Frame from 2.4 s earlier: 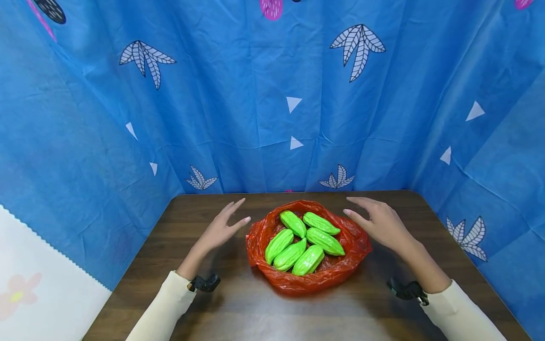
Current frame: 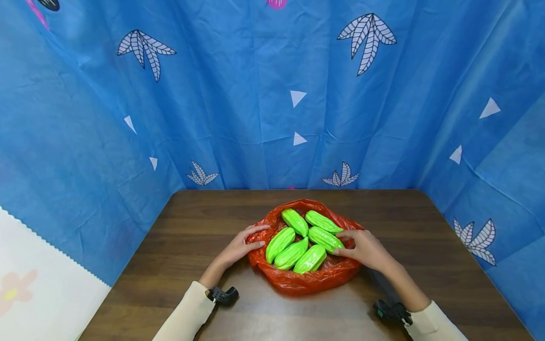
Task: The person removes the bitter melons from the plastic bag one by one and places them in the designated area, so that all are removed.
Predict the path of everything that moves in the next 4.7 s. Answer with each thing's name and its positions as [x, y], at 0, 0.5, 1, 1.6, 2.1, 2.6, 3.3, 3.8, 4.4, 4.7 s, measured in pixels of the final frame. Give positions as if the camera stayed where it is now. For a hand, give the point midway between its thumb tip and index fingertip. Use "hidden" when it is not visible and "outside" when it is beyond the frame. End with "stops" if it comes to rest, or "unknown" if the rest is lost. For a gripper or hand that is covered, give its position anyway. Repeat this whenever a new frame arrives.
green bitter melon: [326, 240] [326, 240] [327, 239] [328, 239] [329, 235] [331, 232] [337, 223] [341, 218] [351, 212] [359, 209]
right hand: [335, 247] [336, 247] [336, 245] [338, 242] [340, 240] [341, 236] [348, 228] [353, 223] [364, 219] [372, 215]

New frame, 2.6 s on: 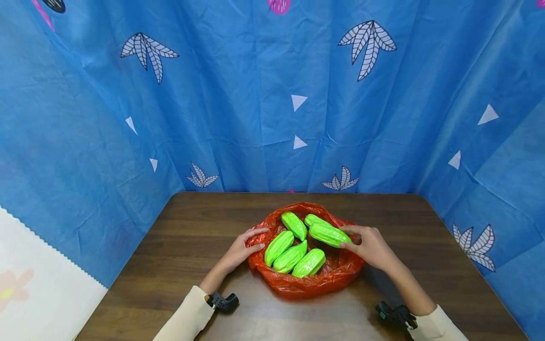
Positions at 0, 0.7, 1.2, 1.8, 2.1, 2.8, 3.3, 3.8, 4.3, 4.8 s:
green bitter melon: [330, 235] [336, 226] [341, 222] [351, 216] [359, 212] [370, 211] [377, 213] [383, 216] [388, 218] [391, 218]
right hand: [341, 239] [348, 231] [353, 227] [363, 222] [371, 219] [383, 217] [391, 219] [396, 222] [401, 225] [405, 226]

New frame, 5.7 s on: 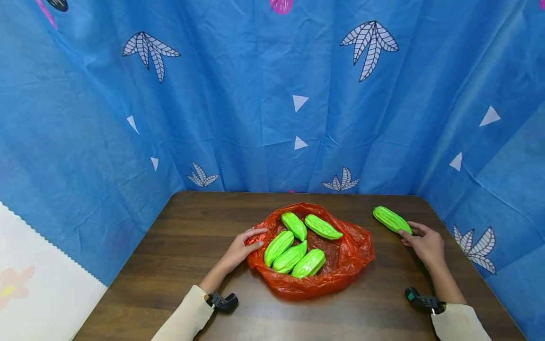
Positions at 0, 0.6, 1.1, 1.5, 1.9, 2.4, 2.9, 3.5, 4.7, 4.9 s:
right hand: [408, 228] [414, 226] [419, 216] [410, 208] [397, 209] [369, 217] [348, 222] [333, 225] [325, 229] [325, 230]

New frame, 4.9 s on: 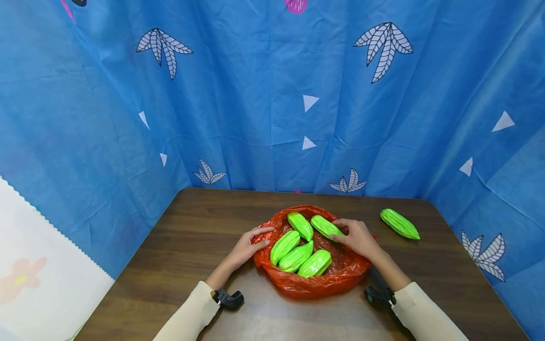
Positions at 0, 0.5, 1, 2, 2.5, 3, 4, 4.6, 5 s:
green bitter melon: [327, 228] [327, 228] [328, 226] [343, 221] [354, 216] [362, 215] [375, 215] [378, 219] [378, 221]
right hand: [332, 231] [332, 232] [333, 231] [348, 226] [361, 221] [369, 220] [385, 220] [385, 223] [385, 226]

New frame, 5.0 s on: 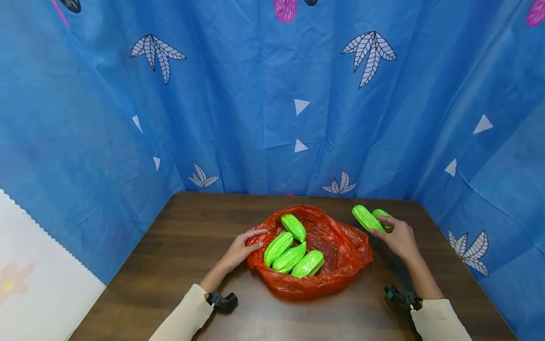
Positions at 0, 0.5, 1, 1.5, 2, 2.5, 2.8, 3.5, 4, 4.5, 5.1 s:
right hand: [375, 225] [376, 228] [377, 230] [378, 232] [377, 231] [378, 231] [378, 231] [384, 229] [382, 219] [371, 215] [349, 224]

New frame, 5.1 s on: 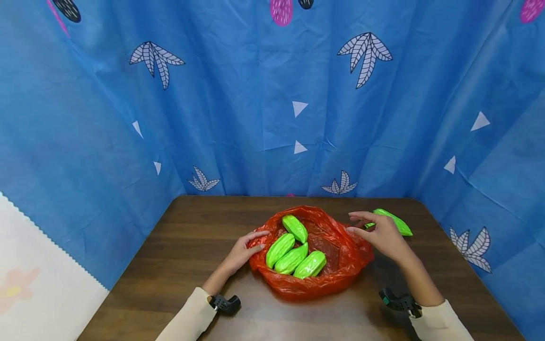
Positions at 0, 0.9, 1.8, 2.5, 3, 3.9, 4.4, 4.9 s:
right hand: [350, 224] [324, 247] [319, 253] [314, 260] [314, 261] [312, 261] [312, 263] [312, 266]

